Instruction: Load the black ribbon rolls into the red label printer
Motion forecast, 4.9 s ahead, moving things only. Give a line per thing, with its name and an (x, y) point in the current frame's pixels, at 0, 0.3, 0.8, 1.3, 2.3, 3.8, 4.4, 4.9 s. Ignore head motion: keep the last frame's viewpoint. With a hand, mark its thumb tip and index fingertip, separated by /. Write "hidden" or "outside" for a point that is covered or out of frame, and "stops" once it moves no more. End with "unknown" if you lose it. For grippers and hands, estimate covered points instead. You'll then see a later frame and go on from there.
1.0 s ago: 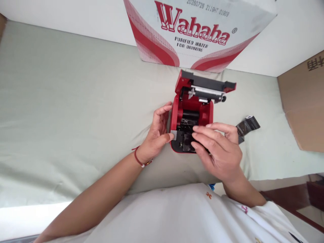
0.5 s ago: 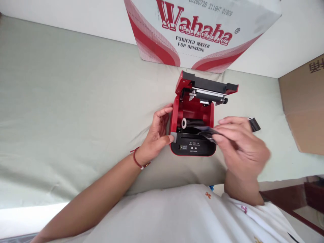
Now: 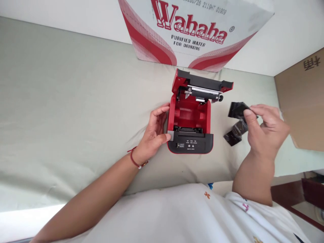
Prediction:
black ribbon roll: (238, 110) (229, 117) stops
black ribbon roll: (236, 132) (236, 132) (243, 150) (194, 129) (185, 124) (191, 143) (191, 143) (188, 144)
left hand: (171, 140)/(169, 109) (171, 140)/(168, 110) (171, 140)/(168, 109) (173, 139)/(169, 111) (168, 136)/(166, 116) (181, 154)/(175, 125) (178, 157)/(173, 123) (171, 138)/(160, 96)
right hand: (243, 112)/(243, 109) (259, 118)/(258, 116) (241, 150)/(235, 139) (198, 123)/(186, 114) (200, 153)/(193, 152) (215, 132)/(204, 127) (208, 137)/(197, 133) (199, 154)/(190, 147)

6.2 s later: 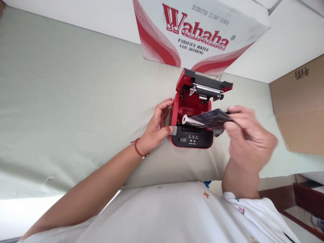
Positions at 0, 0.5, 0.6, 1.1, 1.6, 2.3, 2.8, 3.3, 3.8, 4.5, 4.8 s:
black ribbon roll: (219, 131) (219, 131) (219, 131) (225, 116) (238, 151) (191, 112) (190, 118) (191, 118) (190, 119) (193, 136) (193, 136)
black ribbon roll: (198, 121) (256, 128) (243, 132) stops
left hand: (173, 130)/(172, 103) (173, 131)/(172, 103) (173, 131)/(172, 103) (174, 130)/(173, 103) (173, 130)/(173, 104) (174, 131)/(173, 105) (173, 129)/(172, 108) (191, 154)/(209, 154) (191, 149)/(202, 150) (192, 146)/(200, 150) (191, 149)/(200, 151)
right hand: (221, 123)/(219, 122) (270, 131)/(257, 122) (261, 128)/(252, 120) (228, 116)/(229, 110) (243, 156)/(237, 145) (197, 110)/(190, 102) (204, 143)/(196, 144) (205, 149)/(197, 149) (220, 103)/(217, 79) (205, 132)/(197, 123) (205, 132)/(198, 123)

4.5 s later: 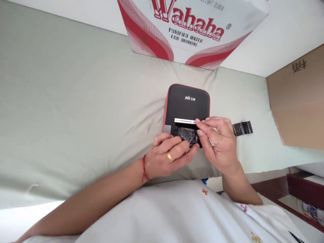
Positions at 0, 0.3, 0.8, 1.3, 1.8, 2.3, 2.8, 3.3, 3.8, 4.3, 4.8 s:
red and black label printer: (187, 115) (187, 115) (187, 115) (187, 111) (188, 108) stops
black ribbon roll: (188, 135) (188, 135) (186, 136) (185, 119) (185, 116) (184, 117) (216, 121) (221, 119) stops
black ribbon roll: (244, 128) (244, 128) (244, 128) (244, 128) (244, 128) (244, 128) (244, 128) (244, 128) (238, 127) (232, 162) (186, 116)
left hand: (187, 146)/(195, 150) (186, 149)/(195, 150) (168, 133)/(159, 99) (169, 135)/(158, 95) (169, 133)/(165, 103) (170, 133)/(166, 103) (169, 133)/(166, 103) (168, 133)/(165, 103) (168, 132)/(165, 102) (169, 131)/(166, 102) (169, 131)/(167, 105)
right hand: (200, 130)/(191, 121) (200, 130)/(192, 121) (197, 151)/(188, 142) (198, 148)/(190, 144) (186, 129)/(182, 118) (183, 135)/(181, 127) (264, 120)/(251, 126) (250, 117)/(241, 120) (244, 124)/(249, 120) (236, 161)/(224, 148) (190, 110)/(183, 99)

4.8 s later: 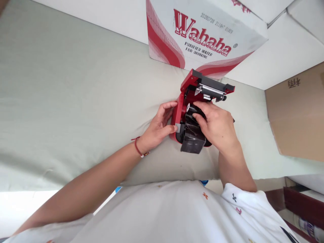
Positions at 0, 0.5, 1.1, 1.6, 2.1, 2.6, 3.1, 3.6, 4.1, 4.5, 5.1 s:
red and black label printer: (196, 110) (196, 111) (197, 112) (197, 112) (196, 117) (196, 117) (196, 117) (197, 117) (196, 111) stops
black ribbon roll: (194, 117) (192, 119) (193, 120) (193, 121) (193, 137) (193, 137) (192, 136) (193, 136) (195, 120) (194, 117) (226, 127)
left hand: (179, 130)/(177, 106) (179, 129)/(177, 106) (187, 144)/(182, 113) (188, 145)/(180, 110) (187, 148)/(184, 112) (183, 147)/(185, 117) (175, 133)/(170, 98) (177, 132)/(170, 93) (178, 130)/(178, 100) stops
right hand: (197, 113)/(191, 102) (198, 125)/(191, 123) (198, 149)/(189, 146) (235, 99)/(236, 76) (214, 130)/(202, 123) (212, 130)/(201, 125) (200, 153)/(191, 145) (201, 153)/(192, 146) (197, 133)/(195, 123) (200, 121)/(197, 125) unknown

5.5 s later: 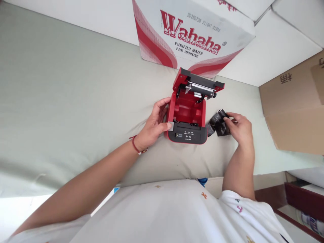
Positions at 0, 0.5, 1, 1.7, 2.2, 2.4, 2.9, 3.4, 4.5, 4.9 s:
red and black label printer: (189, 109) (189, 109) (189, 109) (188, 109) (189, 109) (188, 108) (188, 113) stops
black ribbon roll: (218, 117) (230, 146) (189, 116) (182, 117) (188, 117) (186, 117) (191, 134) (191, 134) (188, 131) (189, 132)
left hand: (171, 128)/(170, 100) (171, 127)/(171, 100) (172, 127)/(171, 101) (171, 125)/(170, 104) (185, 145)/(199, 140) (186, 142)/(196, 139) (189, 141)/(196, 144) (188, 140)/(197, 141) (173, 127)/(171, 104) (170, 125)/(171, 98)
right hand: (225, 117)/(225, 114) (235, 149)/(229, 138) (193, 115)/(188, 106) (196, 134)/(192, 134) (201, 145)/(195, 137) (220, 124)/(211, 116) (223, 115)/(209, 104) (205, 130)/(197, 121) (197, 148)/(190, 136) (198, 147)/(190, 138)

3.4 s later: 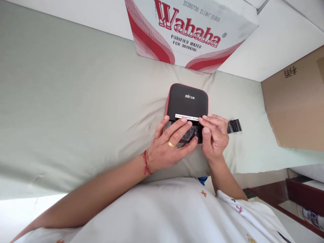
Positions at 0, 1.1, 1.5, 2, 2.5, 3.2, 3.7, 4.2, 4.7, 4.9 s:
red and black label printer: (187, 113) (187, 113) (186, 113) (187, 107) stops
black ribbon roll: (189, 134) (186, 131) (186, 131) (186, 115) (181, 117) (217, 111) (230, 115) stops
black ribbon roll: (234, 126) (234, 126) (234, 126) (234, 126) (234, 126) (234, 126) (228, 127) (221, 138) (191, 121) (186, 114)
left hand: (187, 139)/(197, 140) (171, 126)/(168, 102) (168, 124)/(168, 96) (168, 125)/(160, 90) (170, 126)/(167, 98) stops
right hand: (204, 129)/(196, 119) (196, 147)/(189, 135) (197, 146)/(189, 137) (197, 142)/(189, 137) (187, 126)/(185, 125) (241, 102)/(240, 107) (240, 122)/(241, 122) (223, 136)/(223, 130) (191, 119)/(186, 108) (188, 110)/(183, 101)

